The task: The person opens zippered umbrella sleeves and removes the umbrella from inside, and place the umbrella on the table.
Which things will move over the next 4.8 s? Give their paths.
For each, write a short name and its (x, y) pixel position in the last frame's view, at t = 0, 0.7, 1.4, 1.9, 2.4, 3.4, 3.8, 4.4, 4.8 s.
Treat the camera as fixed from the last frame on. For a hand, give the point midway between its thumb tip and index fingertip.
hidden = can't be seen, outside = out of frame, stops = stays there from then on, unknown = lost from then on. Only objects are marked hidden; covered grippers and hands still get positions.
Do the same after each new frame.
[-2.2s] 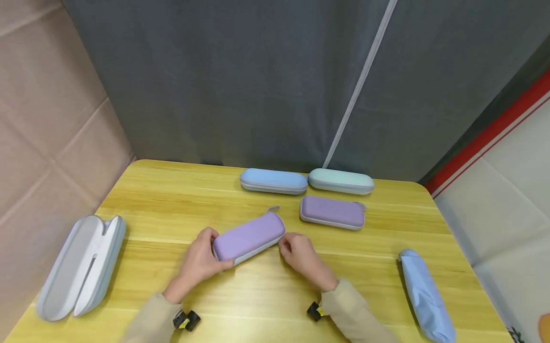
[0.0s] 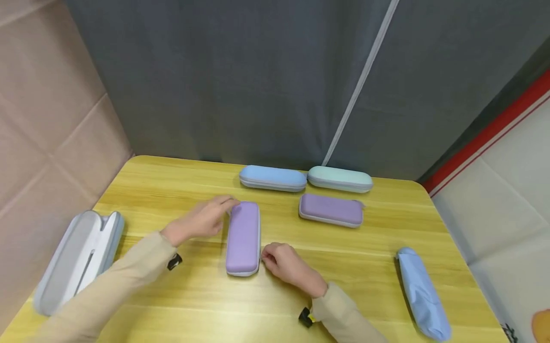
purple zippered case: (243, 238) (243, 241) (246, 243) (247, 241) (249, 245) (251, 246) (251, 240) stops
left hand: (228, 213) (243, 214) (233, 219) (227, 225) (226, 236) (228, 238) stops
right hand: (262, 262) (261, 261) (270, 258) (281, 259) (287, 256) (291, 253) (290, 259) (282, 269) (260, 271)

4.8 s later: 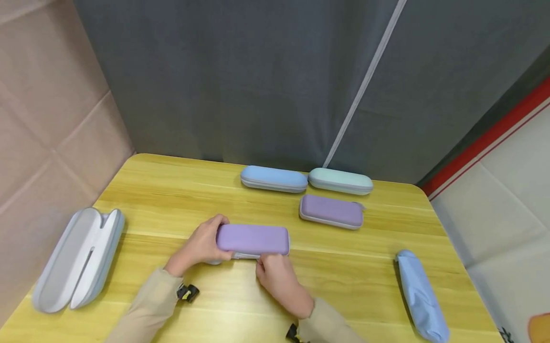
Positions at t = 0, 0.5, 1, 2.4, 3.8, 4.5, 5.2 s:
purple zippered case: (253, 241) (253, 241) (252, 242) (257, 249) (246, 246) (243, 244) (238, 244)
plain purple folded umbrella: hidden hidden hidden hidden (259, 249) (256, 247) (275, 239)
left hand: (229, 241) (229, 242) (226, 241) (267, 219) (239, 238) (235, 239) (219, 238)
right hand: (261, 271) (245, 267) (280, 242) (264, 280) (260, 238) (255, 232) (278, 224)

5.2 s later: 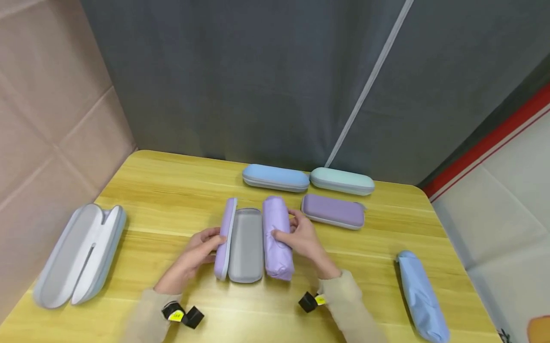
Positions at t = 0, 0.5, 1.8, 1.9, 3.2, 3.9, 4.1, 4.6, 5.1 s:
purple zippered case: (240, 243) (175, 244) (140, 247) (139, 246) (135, 248) stops
plain purple folded umbrella: (277, 238) (352, 265) (409, 290) stops
purple zippered case: (333, 211) (333, 211) (333, 211) (333, 211) (333, 211) (328, 212) (317, 214) (286, 221) (277, 227)
left hand: (221, 237) (154, 236) (131, 240) (131, 238) (298, 202) (301, 206) (289, 209) (257, 216) (248, 222)
right hand: (280, 223) (356, 249) (406, 273) (406, 271) (359, 218) (353, 218) (343, 220) (313, 225) (310, 225)

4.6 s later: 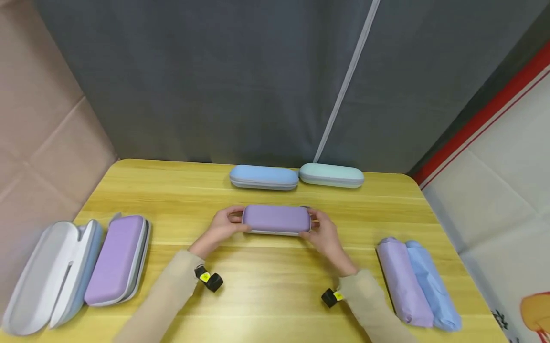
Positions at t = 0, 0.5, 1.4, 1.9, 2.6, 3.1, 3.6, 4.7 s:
purple zippered case: (276, 220) (266, 227) (266, 228) (267, 227) (266, 221) (266, 226) (264, 226) (257, 235)
left hand: (246, 218) (238, 224) (245, 225) (244, 225) (245, 230) (248, 244) (254, 246) (248, 212)
right hand: (304, 223) (301, 223) (293, 216) (294, 214) (299, 231) (284, 238) (273, 249) (278, 251)

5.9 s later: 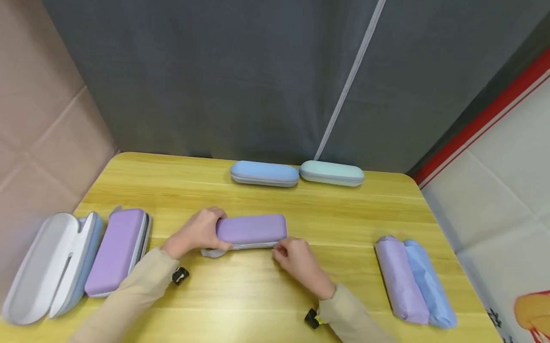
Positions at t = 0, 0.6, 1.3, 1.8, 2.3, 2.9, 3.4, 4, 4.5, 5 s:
purple zippered case: (252, 231) (251, 231) (250, 233) (255, 232) (256, 233) (252, 232) (240, 232) (238, 233) (214, 234) (172, 236)
purple folded umbrella with dark stripes: hidden hidden hidden hidden hidden (265, 237) (253, 234) (256, 233) (304, 239) (361, 251)
left hand: (227, 235) (227, 234) (226, 231) (233, 210) (258, 208) (249, 214) (231, 226) (228, 226) (197, 225) (169, 233)
right hand: (274, 254) (248, 259) (275, 228) (271, 251) (264, 256) (271, 236) (250, 235) (255, 229) (305, 234) (364, 248)

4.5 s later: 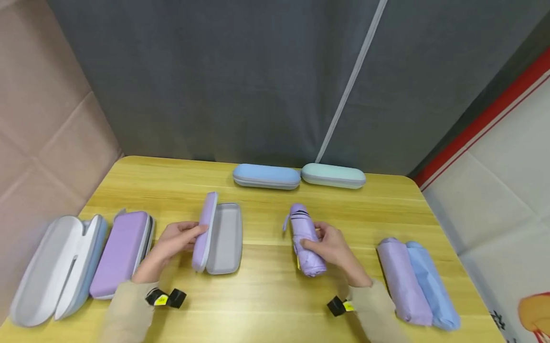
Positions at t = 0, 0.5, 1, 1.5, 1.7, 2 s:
purple zippered case: (217, 235) (176, 237) (173, 236) stops
purple folded umbrella with dark stripes: (307, 240) (363, 252) (368, 256) stops
left hand: (200, 227) (172, 235) (167, 233) (187, 207) (214, 189) (226, 171)
right hand: (307, 235) (366, 250) (370, 252) (346, 230) (324, 212) (302, 189)

